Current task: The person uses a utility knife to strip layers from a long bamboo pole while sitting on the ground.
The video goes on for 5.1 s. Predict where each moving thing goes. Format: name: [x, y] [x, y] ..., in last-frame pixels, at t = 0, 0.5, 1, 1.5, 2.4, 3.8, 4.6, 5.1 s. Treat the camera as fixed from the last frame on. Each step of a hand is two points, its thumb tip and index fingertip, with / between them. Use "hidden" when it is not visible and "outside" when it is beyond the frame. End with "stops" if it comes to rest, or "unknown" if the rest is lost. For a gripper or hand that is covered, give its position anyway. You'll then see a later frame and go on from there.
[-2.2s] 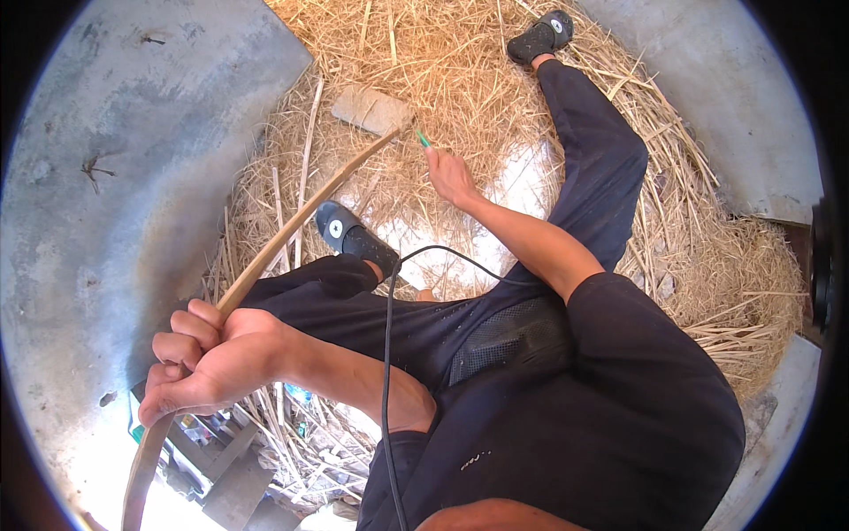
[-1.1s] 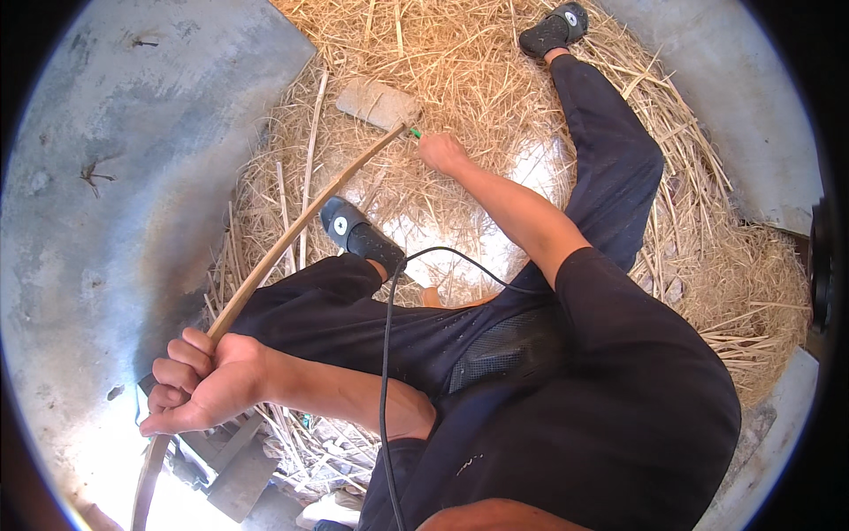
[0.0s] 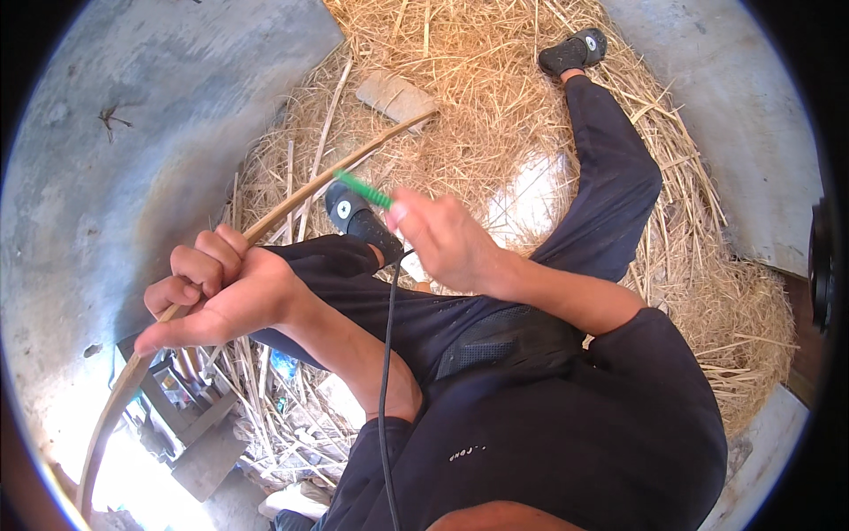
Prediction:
long bamboo pole: [259, 230] [292, 231] [315, 229] [328, 222] [307, 230] [331, 199] [297, 224] [310, 224]
green utility knife: [365, 190] [404, 195] [416, 192] [439, 173] [447, 155] [434, 113] [407, 139] [412, 143]
left hand: [141, 363]/[194, 298] [174, 396]/[219, 300] [191, 403]/[238, 300] [197, 404]/[247, 297] [177, 395]/[225, 299] [181, 325]/[228, 249] [171, 378]/[211, 293] [184, 382]/[222, 293]
right hand: [393, 210]/[400, 225] [428, 212]/[437, 219] [447, 213]/[451, 221] [453, 192]/[463, 210] [463, 171]/[471, 195] [454, 135]/[457, 160] [431, 155]/[438, 174] [431, 152]/[440, 169]

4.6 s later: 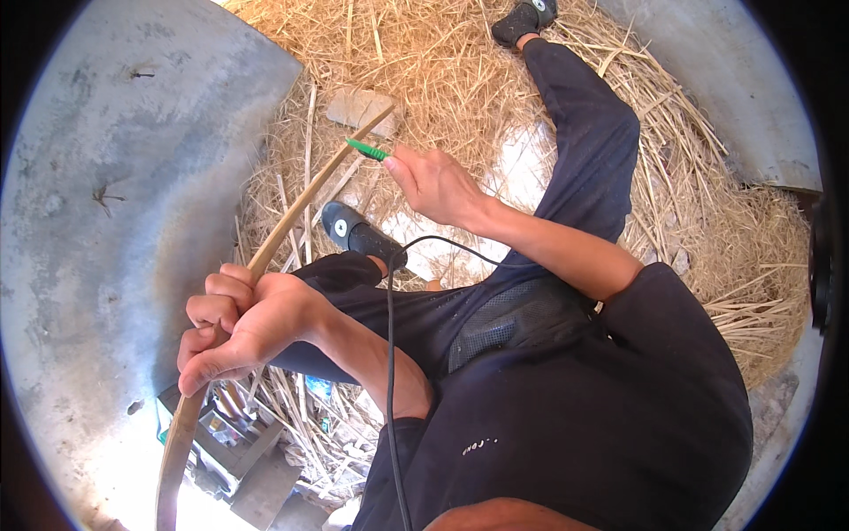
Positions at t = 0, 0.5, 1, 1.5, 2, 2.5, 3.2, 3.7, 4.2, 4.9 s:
long bamboo pole: [263, 258] [270, 256] [267, 251] [283, 250] [295, 237] [287, 238] [276, 245] [278, 243] [282, 246] [297, 218]
green utility knife: [367, 150] [379, 151] [405, 145] [384, 139] [382, 132] [380, 120] [386, 128] [393, 128] [404, 126] [413, 118]
left hand: [181, 400]/[206, 329] [189, 401]/[212, 328] [191, 401]/[213, 326] [212, 419]/[233, 331] [221, 419]/[243, 328] [203, 401]/[231, 313] [197, 402]/[225, 324] [198, 402]/[226, 324] [199, 400]/[226, 323] [189, 392]/[224, 314]
right hand: [392, 160]/[407, 175] [397, 156]/[413, 168] [421, 155]/[433, 168] [393, 144]/[422, 174] [394, 134]/[418, 166] [387, 124]/[412, 152] [393, 130]/[420, 159] [397, 127]/[417, 153] [408, 125]/[424, 151] [414, 123]/[422, 134]

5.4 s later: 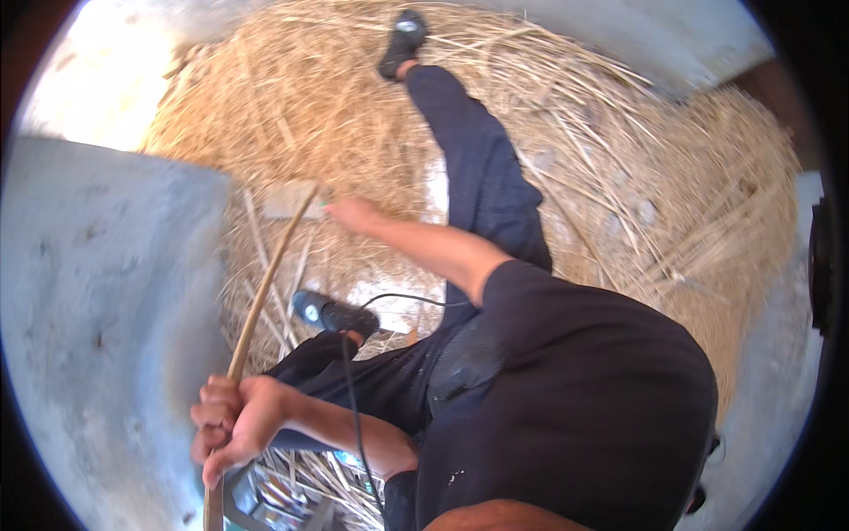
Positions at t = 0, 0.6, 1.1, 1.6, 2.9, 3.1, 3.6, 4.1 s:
long bamboo pole: [244, 340] [227, 369] [223, 375] [226, 389] [218, 389] stops
green utility knife: [325, 208] [294, 227] [328, 202] [323, 209] [327, 209] [321, 194] [320, 215] [346, 215]
left hand: [199, 481]/[211, 428] [200, 492]/[211, 443] [200, 490]/[212, 442] [198, 500]/[213, 458] [180, 501]/[206, 465] [182, 499]/[204, 465] [184, 503]/[206, 466] [194, 508]/[207, 465]
right hand: [327, 209]/[344, 220] [302, 232]/[324, 236] [331, 213]/[348, 211] [330, 217]/[334, 213] [341, 213]/[344, 210] [329, 208]/[335, 209] [330, 219]/[339, 215] [349, 224]/[358, 221]

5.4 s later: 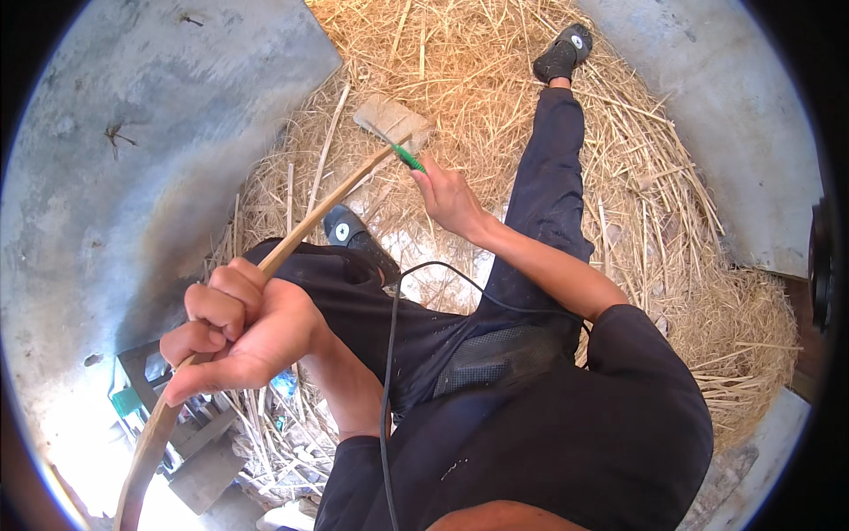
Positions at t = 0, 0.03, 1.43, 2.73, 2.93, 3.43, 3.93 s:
long bamboo pole: [276, 258] [279, 254] [299, 258] [280, 258] [285, 254] [291, 249] [299, 237]
green utility knife: [407, 158] [404, 165] [405, 156] [418, 147] [416, 168] [398, 155] [436, 170]
left hand: [166, 404]/[220, 342] [169, 407]/[222, 341] [173, 343]/[239, 357] [153, 334]/[221, 350] [147, 346]/[219, 350] [159, 373]/[219, 338] [160, 372]/[219, 326]

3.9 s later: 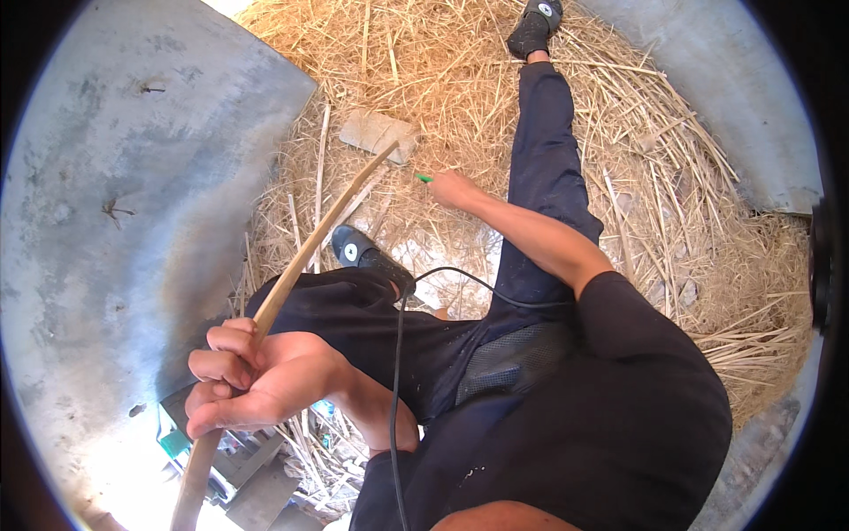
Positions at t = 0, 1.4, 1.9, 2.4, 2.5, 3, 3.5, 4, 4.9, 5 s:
green utility knife: [423, 178] [380, 163] [371, 149] [405, 172] [407, 169] [395, 173] [383, 185] [368, 203] [343, 270] [382, 198]
left hand: [183, 437]/[224, 391] [166, 408]/[219, 399] [163, 410]/[221, 398] [166, 409]/[222, 399] [167, 409]/[221, 398] [179, 418]/[231, 403] [177, 410]/[239, 406] [175, 408]/[238, 407] [184, 433]/[235, 395] [195, 437]/[249, 397]
right hand: [421, 187]/[426, 183] [415, 184]/[384, 160] [416, 172]/[380, 148] [423, 184]/[410, 164] [420, 179]/[415, 168] [408, 186]/[418, 193] [394, 198]/[405, 206] [378, 219]/[394, 218] [370, 269]/[381, 257] [389, 224]/[404, 219]

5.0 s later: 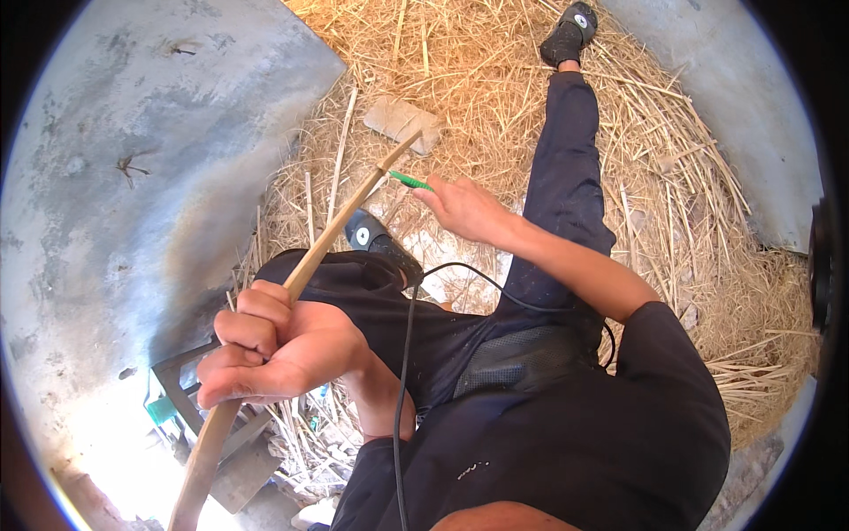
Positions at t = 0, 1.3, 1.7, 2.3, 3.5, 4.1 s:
green utility knife: [409, 182] [424, 161] [428, 162] [420, 189] [391, 217] [405, 180]
left hand: [194, 399]/[255, 363] [178, 369]/[240, 360] [188, 363]/[247, 367] [212, 356]/[258, 359] [221, 338]/[270, 353] [219, 326]/[266, 348]
right hand: [413, 208]/[427, 205] [429, 168]/[448, 191] [430, 169]/[447, 184] [427, 202]/[430, 197] [410, 205]/[425, 199] [413, 182]/[432, 186]

